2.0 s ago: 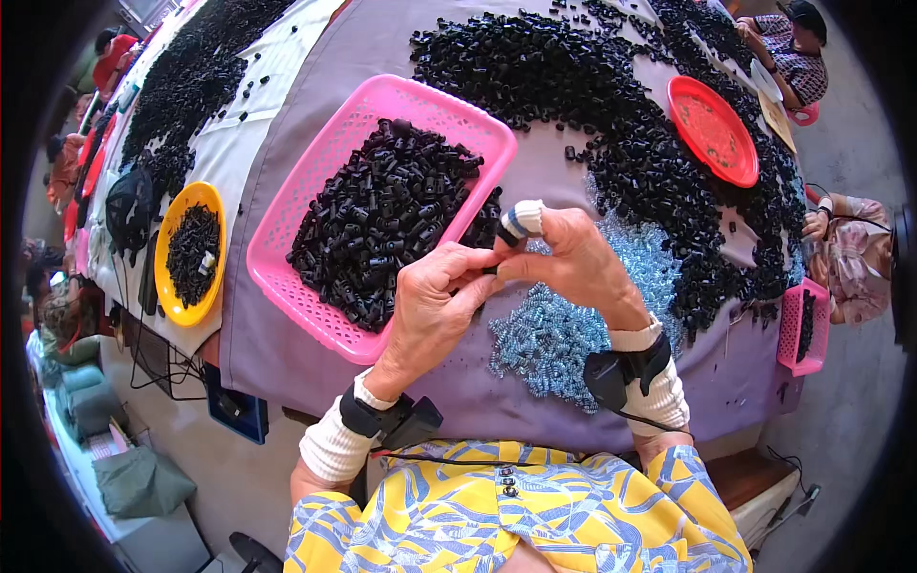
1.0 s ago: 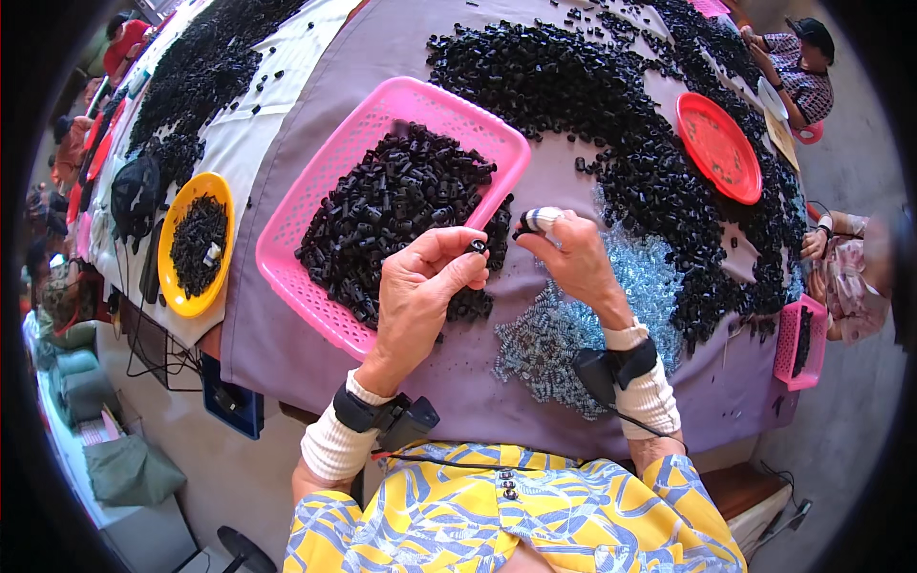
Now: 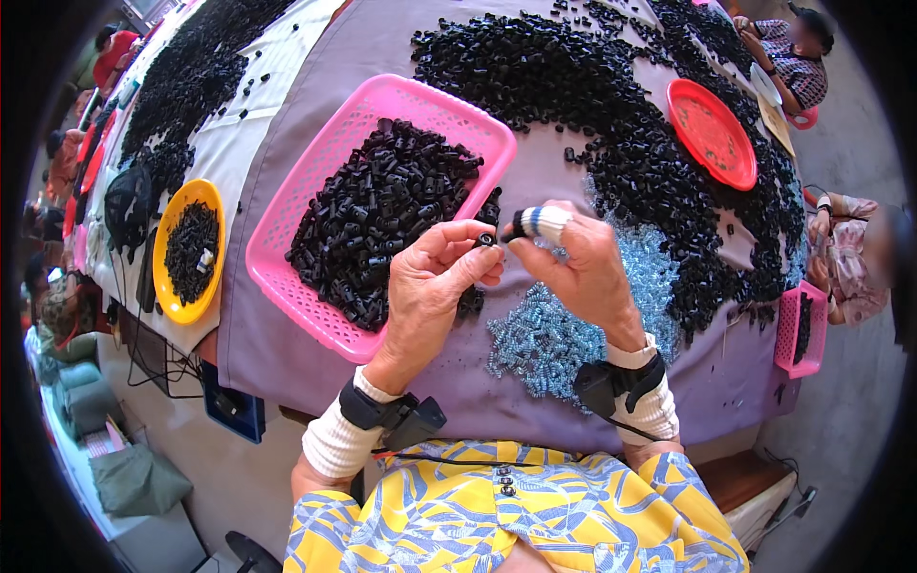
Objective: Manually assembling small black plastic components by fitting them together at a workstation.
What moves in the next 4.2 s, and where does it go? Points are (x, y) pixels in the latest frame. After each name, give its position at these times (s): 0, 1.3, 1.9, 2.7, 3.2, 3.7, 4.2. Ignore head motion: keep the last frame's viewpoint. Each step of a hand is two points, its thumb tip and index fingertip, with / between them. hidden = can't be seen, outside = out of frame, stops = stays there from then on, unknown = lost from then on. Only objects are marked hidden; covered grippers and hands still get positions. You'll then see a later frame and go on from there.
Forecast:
small black plastic socket: (486, 241) (495, 249) (495, 255) (499, 246) (497, 250) (500, 255) (499, 258)
small black plastic cap: (507, 238) (507, 243) (506, 252) (503, 245) (502, 247) (504, 253) (509, 259)
left hand: (487, 250)/(490, 229) (497, 260)/(504, 234) (492, 269)/(502, 243) (491, 253)/(499, 236) (478, 245)/(505, 251) stops
right hand: (515, 249)/(522, 241) (527, 256)/(528, 244) (519, 268)/(528, 257) (495, 263)/(513, 245) stops

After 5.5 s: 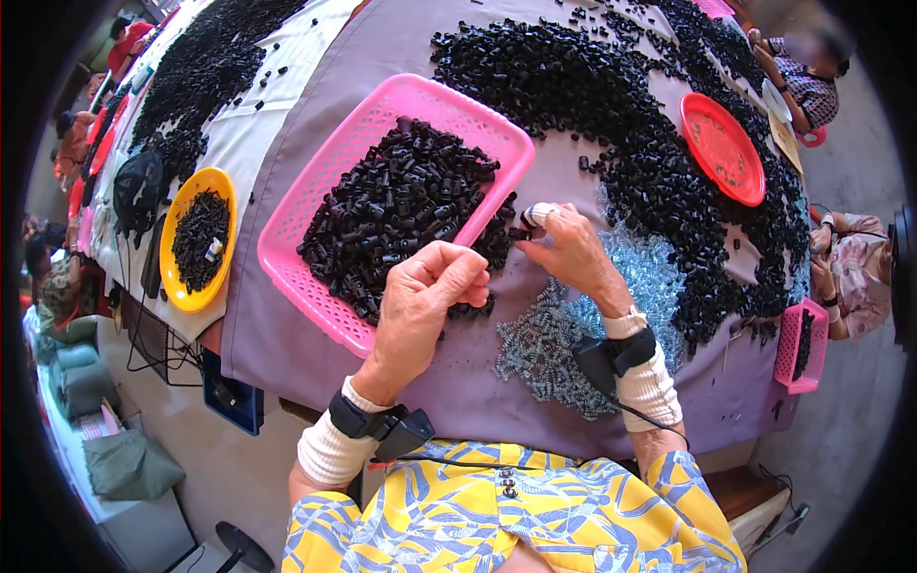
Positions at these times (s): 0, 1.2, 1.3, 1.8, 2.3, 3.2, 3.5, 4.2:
small black plastic socket: hidden (484, 256) (484, 255) (485, 252) (503, 261) (487, 247) (489, 242) (490, 238)
left hand: (470, 259)/(478, 265) (467, 251)/(480, 242) (466, 250)/(481, 238) (467, 251)/(484, 239) (492, 263)/(502, 249) (482, 254)/(490, 234) (482, 252)/(491, 233) (477, 244)/(487, 228)
right hand: (526, 249)/(527, 229) (548, 243)/(549, 233) (548, 243)/(547, 232) (542, 244)/(545, 236) (521, 262)/(526, 247) (493, 249)/(505, 237) (492, 242)/(505, 233) (498, 239)/(510, 230)

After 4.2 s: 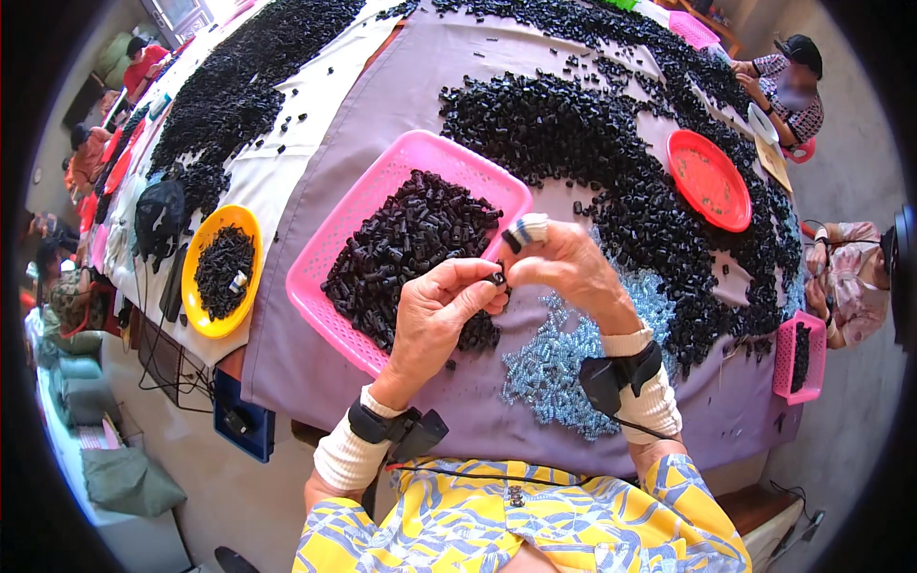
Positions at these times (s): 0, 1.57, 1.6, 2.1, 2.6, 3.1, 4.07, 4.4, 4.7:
right hand: (503, 278)/(512, 271) (516, 284)/(520, 282) (517, 285)/(521, 284) (519, 277)/(523, 261) (522, 286)/(520, 270) (530, 284)/(528, 279) (527, 298)/(525, 286) (524, 303)/(525, 293) (524, 302)/(524, 295)

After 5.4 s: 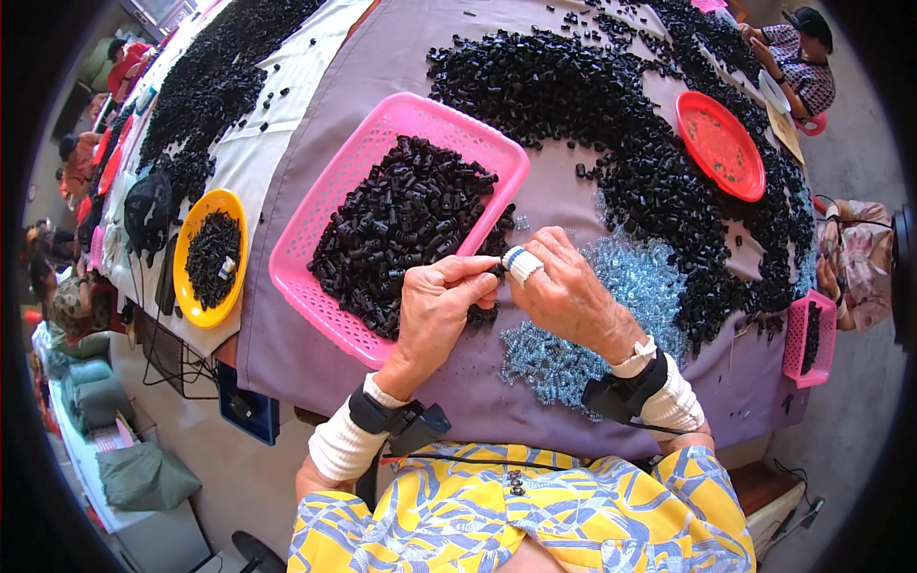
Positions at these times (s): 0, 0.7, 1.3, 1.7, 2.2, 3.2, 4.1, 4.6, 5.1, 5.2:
small black plastic socket: (496, 271) (496, 265) (500, 259) (499, 261) (500, 264) (504, 270) (520, 278) (518, 279) (503, 276) (503, 276)
small black plastic cap: (503, 268) (502, 264) (503, 256) (504, 258) (503, 261) (507, 267) (524, 278) (522, 281) (507, 276) (508, 276)
left hand: (491, 277)/(498, 263) (487, 271)/(493, 255) (480, 258)/(505, 264) (483, 260)/(508, 266) (482, 260)/(508, 266) (485, 260)/(514, 266) (505, 277)/(517, 290) (507, 278)/(519, 293) (479, 264)/(502, 284) (478, 267)/(500, 281)
right hand: (516, 283)/(520, 277) (508, 276)/(512, 267) (494, 286)/(513, 264) (493, 282)/(513, 259) (495, 283)/(515, 263) (507, 283)/(515, 265) (496, 293)/(523, 263) (490, 299)/(522, 275) stops

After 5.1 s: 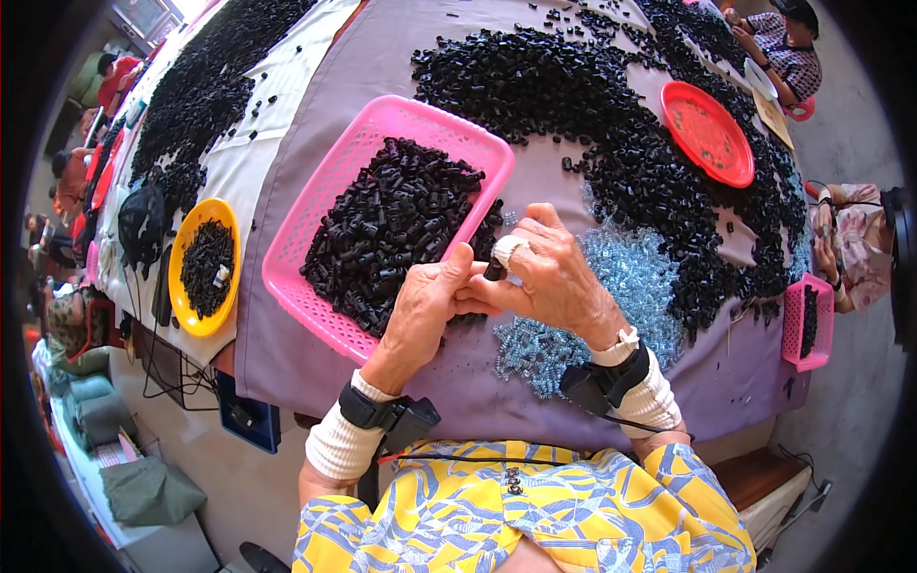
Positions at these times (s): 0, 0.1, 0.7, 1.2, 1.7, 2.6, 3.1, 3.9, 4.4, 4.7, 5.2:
small black plastic socket: hidden hidden hidden hidden (489, 290) (459, 260) (434, 264) (428, 263) (438, 311) (446, 343) hidden
left hand: (468, 260)/(493, 280) (467, 263)/(491, 276) (356, 238)/(348, 221) (407, 292)/(410, 277) (458, 311)/(458, 287) (460, 269)/(461, 253) (435, 266)/(434, 258) (426, 265)/(424, 255) (440, 270)/(437, 253) (462, 290)/(476, 298) (207, 265)/(231, 254)
right hand: (481, 286)/(506, 268) (482, 290)/(506, 271) (505, 285)/(507, 269) (497, 289)/(482, 283) (497, 294)/(489, 280) (468, 260)/(467, 265) (503, 294)/(495, 292) (684, 261)/(684, 252) (621, 266)/(617, 248) (505, 306)/(488, 285) (478, 291)/(475, 254)

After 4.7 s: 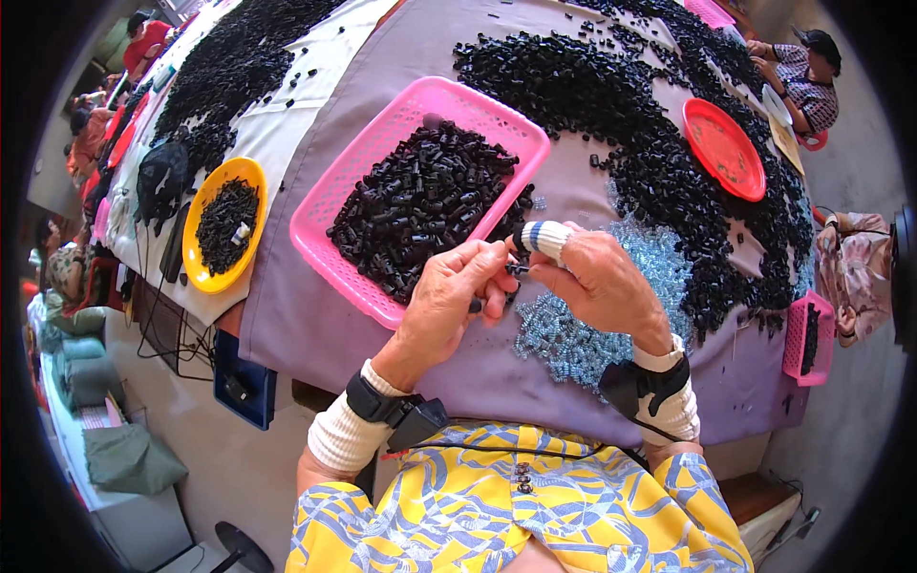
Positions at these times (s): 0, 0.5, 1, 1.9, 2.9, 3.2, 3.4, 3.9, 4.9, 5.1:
yellow plate of black parts: (225, 225) (225, 225) (224, 222) (266, 166) (731, 300) (757, 361) (760, 367) (767, 348) stops
small black plastic socket: (476, 305) hidden hidden hidden (510, 299) (513, 291) (509, 292) (505, 270) (494, 222) (521, 222)
left hand: (497, 254)/(509, 264) (236, 207)/(263, 200) (241, 240)/(261, 243) (246, 246)/(251, 250) (540, 261)/(550, 274) (533, 260)/(544, 264) (526, 277)/(535, 255) (488, 231)/(498, 216) (499, 228)/(503, 205) (520, 229)/(523, 211)
right hand: (539, 272)/(525, 249) (512, 256)/(512, 222) (507, 276)/(523, 263) (522, 253)/(524, 240) (755, 362)/(756, 353) (749, 416)/(748, 407) (746, 416)/(745, 407) (727, 337)/(710, 344) (547, 222)/(549, 222) (552, 212)/(548, 206)

